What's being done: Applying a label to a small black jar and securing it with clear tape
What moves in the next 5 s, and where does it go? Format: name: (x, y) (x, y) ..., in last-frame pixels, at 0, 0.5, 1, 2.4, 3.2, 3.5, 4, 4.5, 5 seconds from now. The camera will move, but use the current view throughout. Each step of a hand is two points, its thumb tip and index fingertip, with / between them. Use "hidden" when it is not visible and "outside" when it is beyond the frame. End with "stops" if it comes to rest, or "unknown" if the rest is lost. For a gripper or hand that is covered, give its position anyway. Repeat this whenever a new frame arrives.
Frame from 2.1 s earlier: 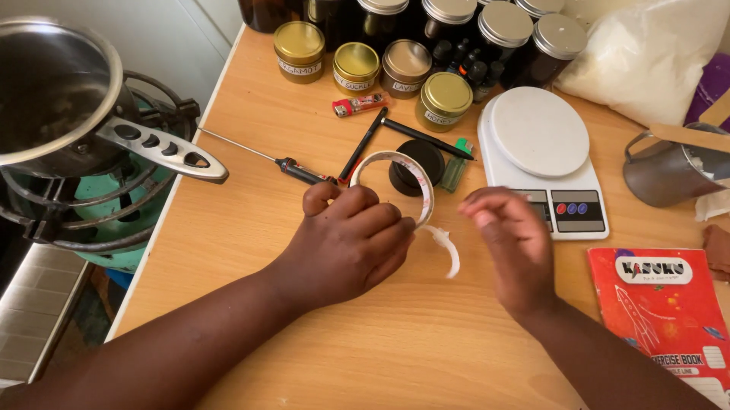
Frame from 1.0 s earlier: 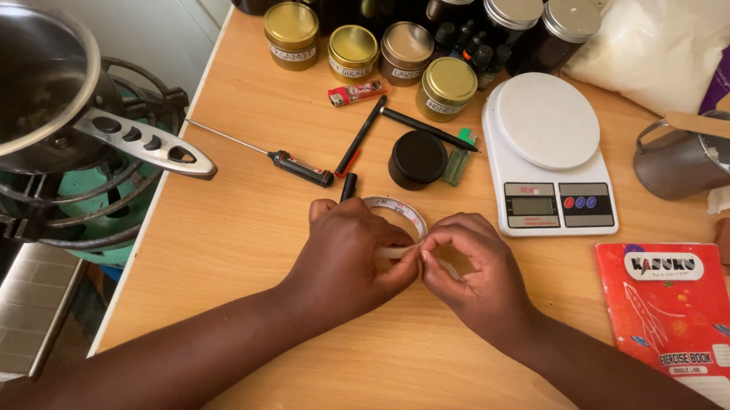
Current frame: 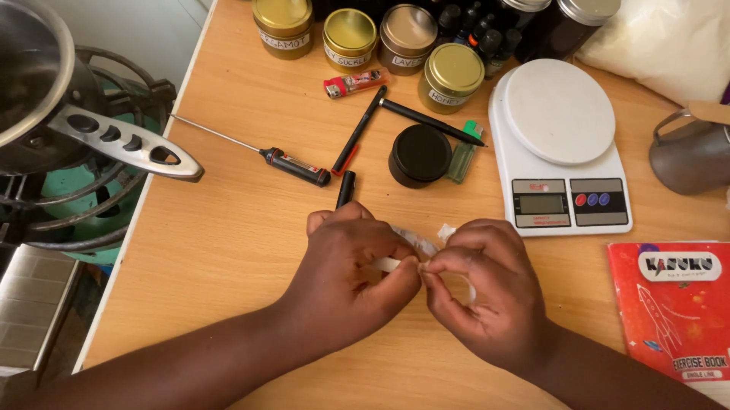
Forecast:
roll of tape: (399, 246) (401, 246) (405, 249) hidden (379, 186) (316, 137) (311, 128) stops
strip of white tape: (469, 286) (468, 282) (473, 291) (433, 280) (465, 296) (467, 263) (416, 257) (410, 276) (399, 297)
left hand: (411, 265)/(413, 281) (413, 265)/(413, 284) (415, 266)/(416, 286) (414, 265)/(407, 291) (375, 203)/(386, 205) (328, 162)/(328, 164) (420, 235)/(415, 234) (406, 285)/(399, 287) (410, 275)/(408, 263)
right hand: (428, 271)/(430, 267) (433, 273)/(435, 270) (436, 276)/(437, 275) (432, 297)/(441, 286) (476, 296)/(478, 286) (481, 252)/(468, 240) (460, 271)/(430, 228) (440, 263)/(434, 257) (424, 275)/(429, 280)

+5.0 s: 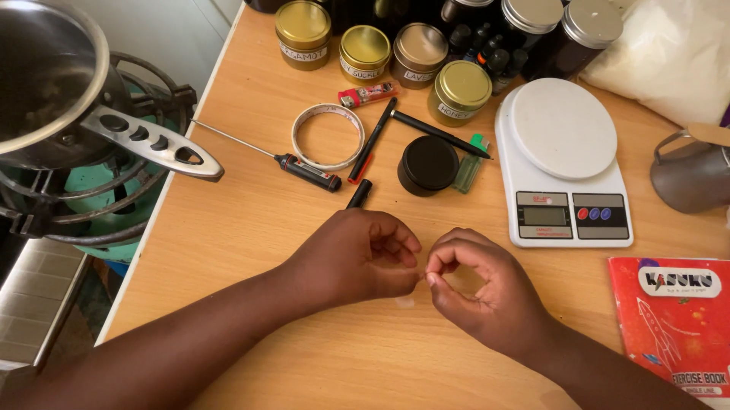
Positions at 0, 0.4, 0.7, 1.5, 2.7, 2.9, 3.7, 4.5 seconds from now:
strip of white tape: (406, 298) (427, 276) (390, 308) (376, 305) (398, 258) (398, 258) (406, 261) (411, 258)
left hand: (418, 278)/(416, 266) (417, 280)/(417, 286) (426, 281)/(419, 296) (426, 287)/(428, 291) (415, 242)/(426, 247) (414, 247)/(425, 240) (419, 252)/(432, 243) (409, 236)/(412, 223)
right hand: (431, 278)/(435, 283) (431, 276)/(434, 277) (439, 278)/(440, 279) (437, 284)/(436, 284) (471, 222)/(468, 223) (451, 245)/(449, 243) (452, 232)/(459, 220) (437, 253)/(436, 251)

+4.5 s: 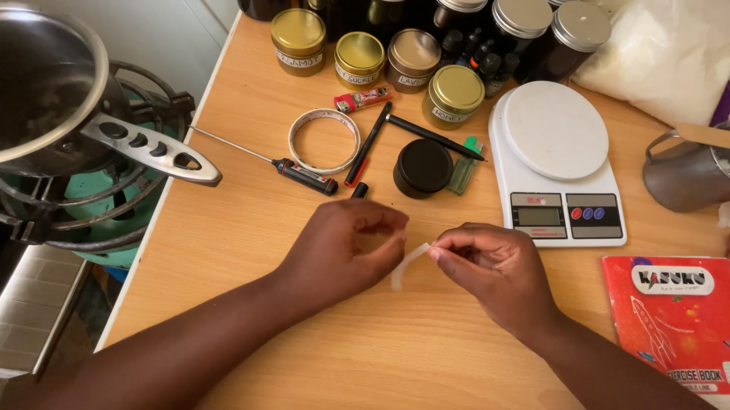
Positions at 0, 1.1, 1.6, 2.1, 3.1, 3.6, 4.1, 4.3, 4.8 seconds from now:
strip of white tape: (407, 260) (461, 215) (450, 225) (445, 218) (442, 213) (439, 215) (438, 219) stops
small black jar: (422, 169) (424, 217) (423, 211) (423, 211) (428, 203) (426, 222) (421, 217) (419, 213) (422, 209)
left hand: (404, 238)/(408, 225) (405, 213)/(406, 208) (437, 255)/(406, 245) (405, 231)/(407, 231) (408, 217)/(401, 221) (401, 220)/(394, 223) (402, 224)/(395, 228) (404, 228)/(402, 227) (403, 230)/(402, 228)
right hand: (433, 254)/(432, 252) (490, 212)/(491, 216) (487, 236)/(488, 230) (488, 224)/(484, 219) (481, 214)/(476, 214) (479, 216)/(473, 213) (479, 222)/(474, 221) (478, 223)/(475, 225) (470, 228)/(473, 231)

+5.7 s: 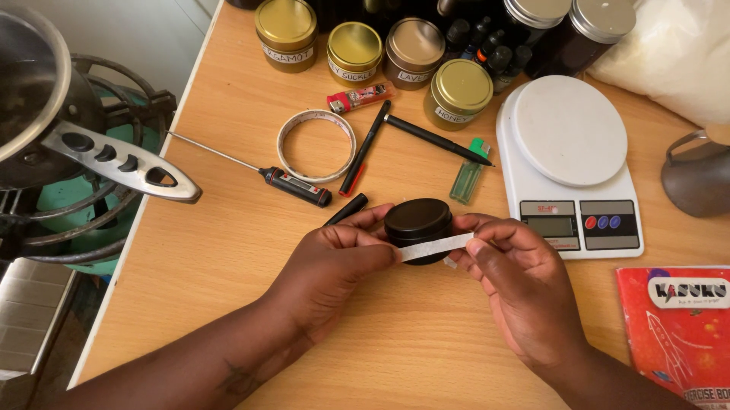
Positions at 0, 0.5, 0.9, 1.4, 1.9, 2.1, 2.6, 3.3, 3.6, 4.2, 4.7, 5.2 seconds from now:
strip of white tape: (437, 246) (436, 246) (435, 245) (435, 247) (437, 240) (437, 241) (440, 241) (439, 247) (438, 241) (457, 220) (455, 230) (447, 222)
small black jar: (419, 230) (419, 230) (419, 232) (420, 233) (416, 225) (412, 223) (428, 227) (428, 227) (428, 227) (428, 227) (449, 240) (433, 224)
left hand: (399, 254)/(397, 251) (400, 255)/(396, 250) (399, 254)/(392, 250) (399, 255)/(395, 252) (399, 248)/(397, 241) (399, 247)/(398, 243) (399, 243)/(396, 249) (399, 243)/(394, 251) (399, 241)/(395, 246) (418, 220)/(397, 238) (416, 225)/(408, 228) (406, 221)/(408, 213)
right hand: (472, 246)/(475, 251) (472, 245)/(475, 251) (473, 245)/(474, 250) (474, 245)/(474, 249) (478, 241)/(477, 243) (479, 243)/(476, 244) (488, 252)/(480, 246) (471, 272)/(475, 259) (480, 254)/(478, 252) (498, 228)/(496, 225) (497, 230)/(492, 237) (491, 230)/(486, 235)

